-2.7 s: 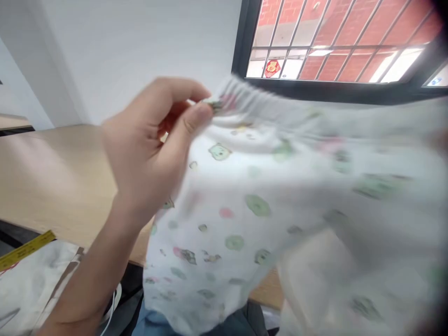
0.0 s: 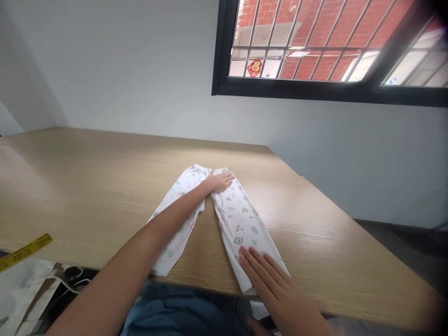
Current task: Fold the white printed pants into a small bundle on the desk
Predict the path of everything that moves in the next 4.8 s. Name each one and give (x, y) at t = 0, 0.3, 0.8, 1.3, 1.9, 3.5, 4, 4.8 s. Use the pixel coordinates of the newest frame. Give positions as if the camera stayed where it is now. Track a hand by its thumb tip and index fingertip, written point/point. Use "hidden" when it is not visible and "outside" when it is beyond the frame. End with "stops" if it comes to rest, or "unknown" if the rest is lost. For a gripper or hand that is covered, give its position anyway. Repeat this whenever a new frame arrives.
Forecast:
white printed pants: (221, 205) (227, 207) (218, 208) (181, 209) (206, 228) (205, 240) (206, 224) (209, 226)
left hand: (232, 187)/(234, 179) (238, 177)/(235, 173) (220, 162)/(219, 161) (192, 171)/(191, 170) (207, 199)/(217, 197) (163, 289)/(188, 260) (196, 191)/(200, 183) (205, 202)/(214, 185)
right hand: (251, 313)/(243, 260) (283, 281)/(284, 259) (247, 260)/(240, 255) (127, 273)/(130, 261) (205, 249)/(197, 232) (220, 281)/(205, 267) (219, 225)/(216, 209) (205, 277)/(193, 255)

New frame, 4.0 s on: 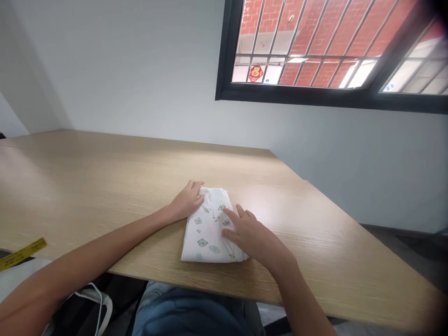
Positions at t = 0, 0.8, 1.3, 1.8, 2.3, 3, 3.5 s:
white printed pants: (211, 227) (216, 230) (211, 258) (214, 233) (215, 233) (232, 232) (218, 227)
left hand: (204, 194)/(207, 187) (213, 205)/(222, 189) (186, 285)/(203, 275) (195, 213)/(196, 217) (201, 221)/(198, 201) (220, 217)/(221, 204) (217, 268)/(220, 271)
right hand: (228, 228)/(224, 213) (217, 280)/(204, 258) (247, 313)/(227, 273) (232, 217)/(229, 232) (230, 220)/(227, 204) (249, 257)/(249, 220) (241, 229)/(232, 208)

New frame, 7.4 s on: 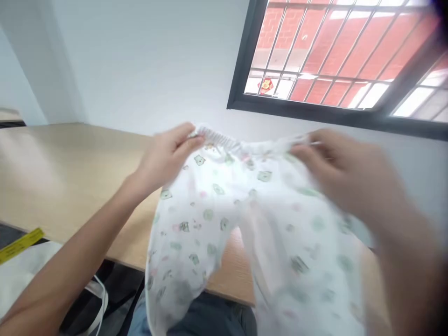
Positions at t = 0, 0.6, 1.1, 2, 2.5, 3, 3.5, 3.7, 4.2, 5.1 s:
white printed pants: (249, 201) (212, 204) (210, 207) (210, 207) (233, 219) (235, 219) (188, 215) (189, 217) (225, 231) (225, 237)
left hand: (197, 144)/(192, 154) (198, 177)/(196, 173) (193, 206)/(202, 205) (262, 229)/(270, 228) (242, 194)/(242, 190) (241, 184)/(238, 182) (202, 176)/(201, 176) (203, 180)/(202, 179) (221, 185)/(222, 182) (226, 194)/(228, 196)
right hand: (278, 155)/(282, 163) (237, 178)/(237, 179) (179, 241)/(177, 224) (246, 256)/(242, 237) (276, 296)/(267, 268) (286, 278)/(281, 281) (144, 265)/(142, 269) (150, 280)/(150, 268) (213, 288)/(204, 273) (236, 307)/(207, 274)

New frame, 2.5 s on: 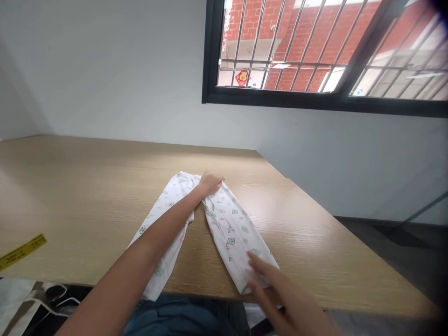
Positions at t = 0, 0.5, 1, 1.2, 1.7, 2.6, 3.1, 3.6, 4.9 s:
white printed pants: (217, 213) (214, 213) (169, 217) (171, 218) (205, 226) (205, 232) (205, 229) (204, 249) (207, 237)
left hand: (224, 187)/(224, 182) (222, 177)/(219, 175) (181, 174)/(182, 174) (184, 178)/(183, 178) (202, 180)/(203, 177) (206, 188)/(209, 190) (206, 288)/(215, 282) (194, 255)/(207, 257) (211, 201)/(218, 187)
right hand: (254, 282)/(246, 255) (260, 263)/(258, 266) (114, 279)/(111, 284) (125, 293)/(124, 281) (189, 288)/(180, 275) (218, 301)/(186, 274) (232, 285)/(216, 278) (223, 257)/(221, 263) (223, 297)/(205, 270)

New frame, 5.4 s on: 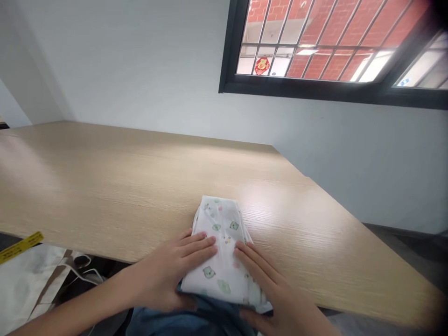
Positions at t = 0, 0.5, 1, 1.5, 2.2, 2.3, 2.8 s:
white printed pants: (224, 250) (222, 247) (220, 241) (220, 243) (213, 244) (212, 245) (209, 242)
left hand: (198, 305)/(221, 249) (201, 230)/(204, 240) (191, 225)/(195, 208) (189, 228)/(187, 212) (195, 252)/(193, 245) (196, 255)/(193, 247) (185, 242)/(191, 246)
right hand: (251, 296)/(237, 249) (244, 244)/(238, 250) (242, 222)/(248, 209) (261, 236)/(255, 225) (239, 220)/(231, 225) (235, 219)/(228, 225) (224, 243)/(219, 236)

